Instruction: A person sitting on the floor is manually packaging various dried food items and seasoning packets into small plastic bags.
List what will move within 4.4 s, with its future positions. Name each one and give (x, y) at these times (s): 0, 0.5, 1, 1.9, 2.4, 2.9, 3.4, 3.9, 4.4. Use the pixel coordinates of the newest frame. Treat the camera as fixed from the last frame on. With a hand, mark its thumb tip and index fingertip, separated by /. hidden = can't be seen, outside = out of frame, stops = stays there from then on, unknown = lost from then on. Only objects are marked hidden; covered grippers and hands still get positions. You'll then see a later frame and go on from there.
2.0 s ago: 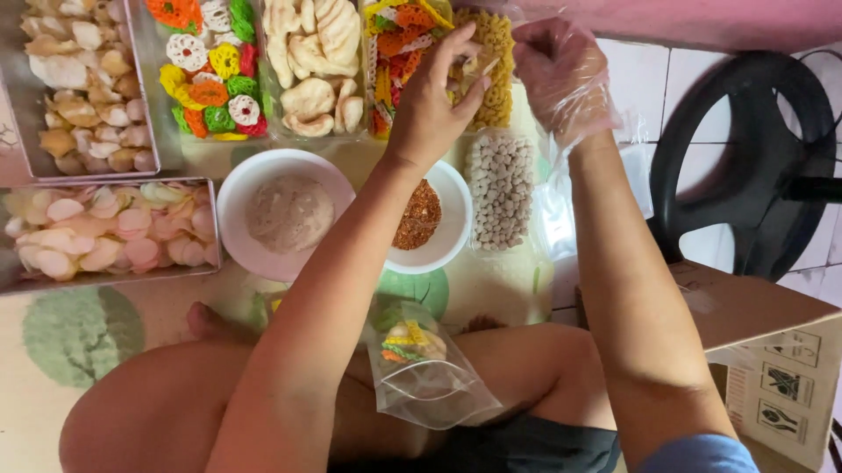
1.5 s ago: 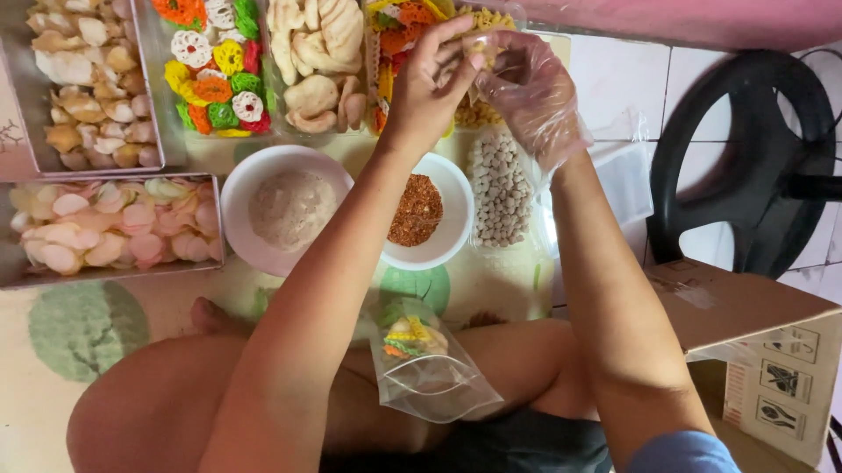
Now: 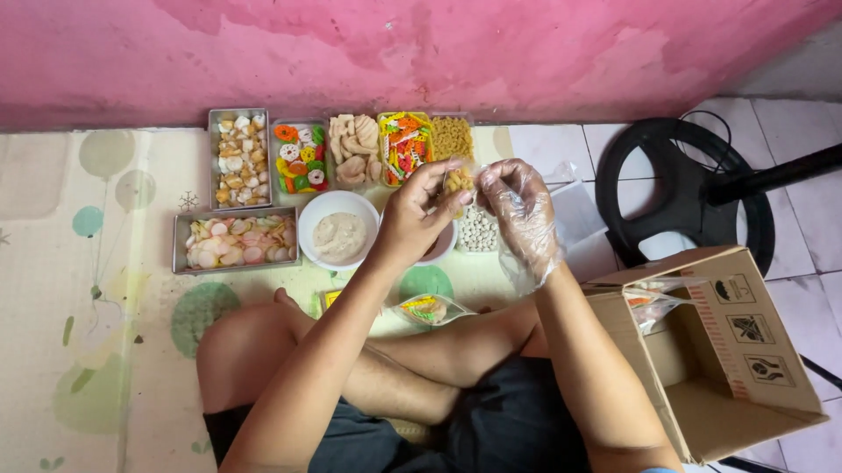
small clear bag of macaroni: (459, 180) (453, 163) (461, 135) (457, 135) (456, 140) (453, 140) (474, 143) (486, 168) (456, 256)
left hand: (467, 193)/(459, 162) (461, 167)/(452, 155) (469, 141)/(462, 136) (466, 137)/(461, 145) (465, 144)/(459, 142) (459, 138)/(457, 142) (472, 123)/(474, 134) (490, 144)/(504, 138) (446, 245)/(447, 237)
right hand: (483, 174)/(483, 179) (475, 158)/(476, 164) (518, 158)/(518, 160) (502, 156)/(499, 159) (500, 157)/(498, 158) (501, 155)/(499, 157) (502, 151)/(502, 153) (498, 160)/(501, 161) (474, 248)/(482, 249)

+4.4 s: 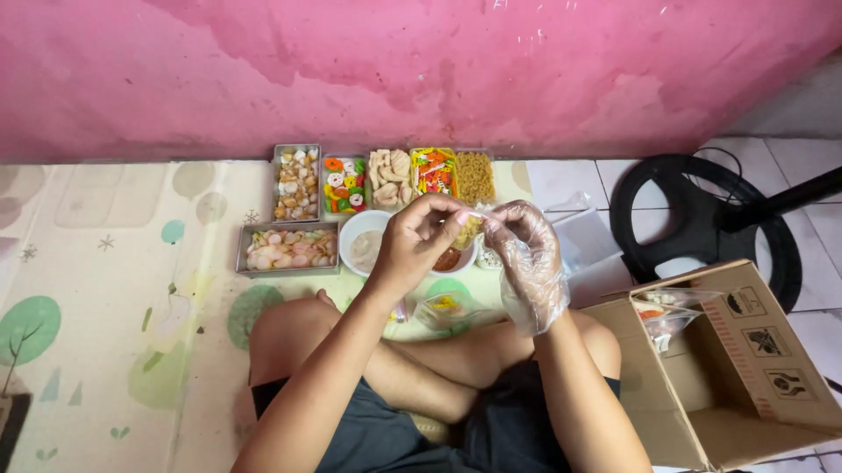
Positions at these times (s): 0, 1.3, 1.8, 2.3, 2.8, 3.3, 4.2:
small clear bag of macaroni: (470, 227) (442, 369) (448, 324) (458, 303) hidden hidden hidden
left hand: (461, 216)/(462, 212) (440, 347)/(443, 344) (449, 312)/(444, 309) (451, 294)/(448, 293) (427, 290)/(426, 283) (440, 292)/(438, 289) (429, 295)/(431, 288)
right hand: (484, 223)/(490, 224) (451, 340)/(461, 341) (469, 306)/(476, 307) (474, 289)/(480, 293) (472, 285)/(476, 287) (456, 288)/(462, 292) (462, 284)/(464, 290)

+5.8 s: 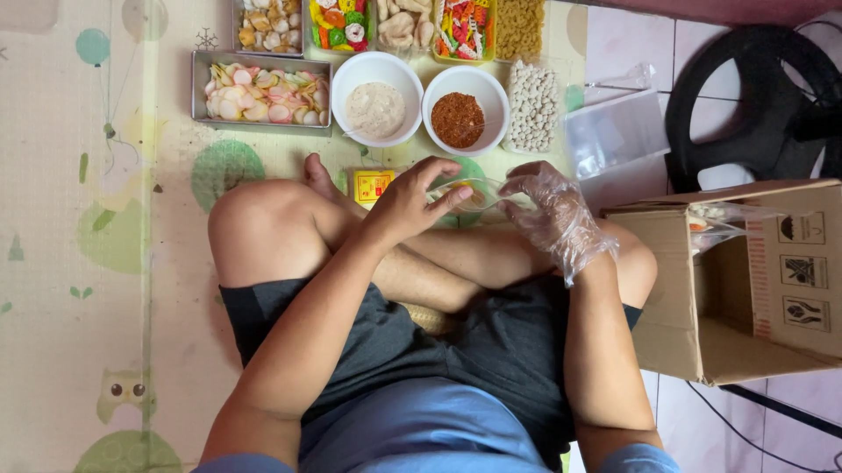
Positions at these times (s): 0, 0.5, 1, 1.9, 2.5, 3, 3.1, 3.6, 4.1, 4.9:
clear zip pouch of mixed crackers: (471, 196) (487, 182) (611, 149) (637, 157) (634, 136) (631, 122) (631, 122) (633, 174) (610, 176) (538, 118)
small clear bag of macaroni: hidden hidden (672, 101) (718, 90) (710, 77) (691, 77) (684, 79) (655, 136) (631, 183) (573, 100)
left hand: (466, 189)/(458, 169) (418, 150)/(431, 156) (484, 251)/(510, 163) (498, 276)/(511, 187) (505, 251)/(512, 169) (503, 234)/(510, 156) (497, 234)/(501, 153) (460, 184)/(557, 190) (465, 206)/(493, 148) (430, 216)/(416, 149)
right hand: (504, 202)/(505, 189) (547, 183)/(549, 184) outside outside outside outside outside outside outside/(827, 75) (765, 86)/(768, 91)

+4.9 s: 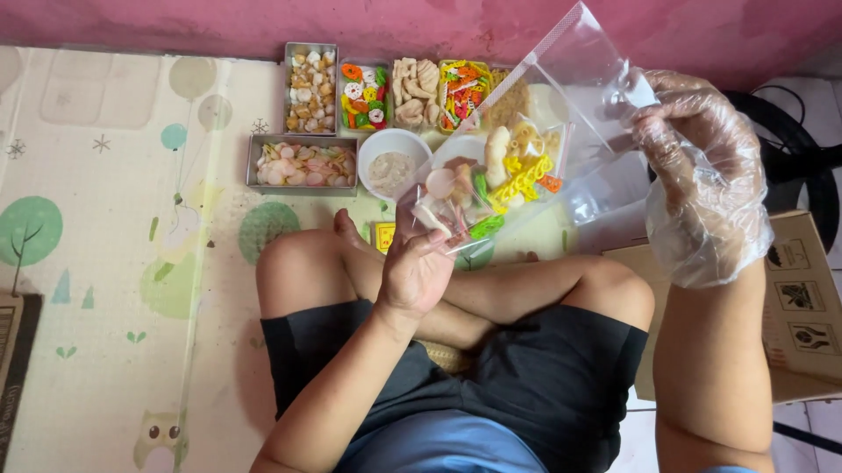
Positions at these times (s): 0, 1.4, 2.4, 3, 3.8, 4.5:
clear zip pouch of mixed crackers: (513, 158) (491, 219) (485, 222) stops
left hand: (441, 236)/(428, 187) (472, 219)/(486, 210) (468, 225)/(475, 206) (470, 210)/(465, 210) (470, 212)/(470, 209) (471, 216)/(473, 211)
right hand: (642, 122)/(646, 125) (518, 232)/(511, 222) (520, 231)/(522, 229) (527, 207)/(522, 209) (522, 205)/(518, 206) (519, 206)/(512, 209)

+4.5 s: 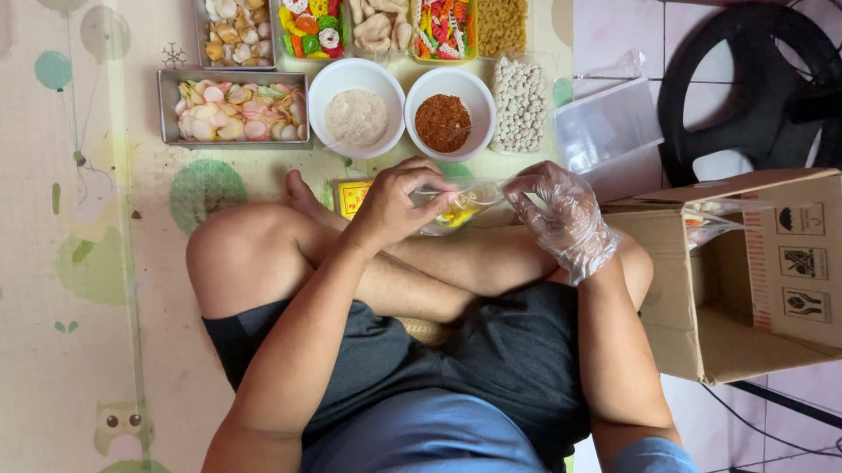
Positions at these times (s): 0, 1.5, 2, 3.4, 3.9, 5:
clear zip pouch of mixed crackers: (463, 206) (469, 208) (457, 204) (491, 200) (808, 226) (734, 265)
left hand: (452, 198)/(455, 191) (449, 193)/(451, 186) (444, 192)/(443, 185) (455, 196)/(459, 177) (461, 201)/(470, 198) (477, 227)/(481, 221)
right hand: (513, 187)/(504, 190) (491, 210)/(502, 187) (481, 208)/(493, 184) (588, 222)/(558, 204) outside (753, 265)/(763, 258)

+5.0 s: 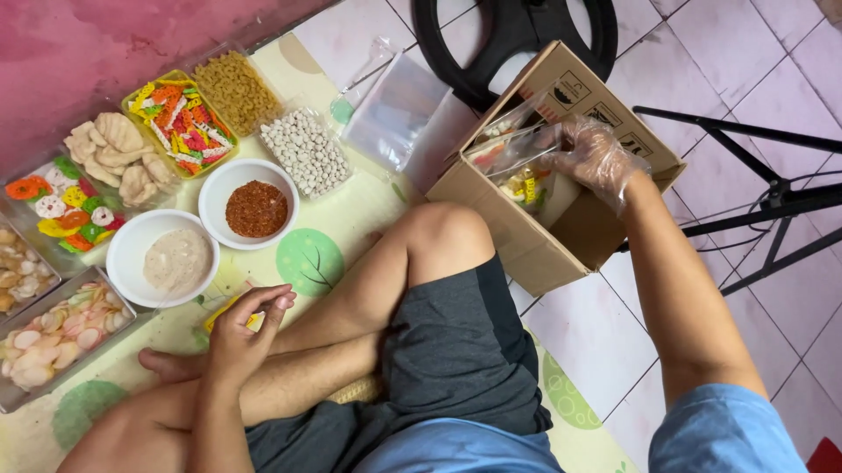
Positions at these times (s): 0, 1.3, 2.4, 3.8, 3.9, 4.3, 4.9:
clear zip pouch of mixed crackers: (526, 171) (550, 188) (579, 199) (579, 211) stops
clear zip pouch of mixed crackers: (510, 163) (510, 163) (510, 163) (561, 182) (561, 183) (556, 187) (526, 154)
left hand: (283, 301)/(290, 290) (297, 301)/(302, 287) (301, 307)/(305, 296) stops
right hand: (539, 161)/(541, 150) (587, 179)/(583, 170) (618, 174)/(594, 165) (603, 178)/(622, 162) (607, 183)/(626, 176) (597, 170)/(609, 161) (551, 128)/(565, 136)

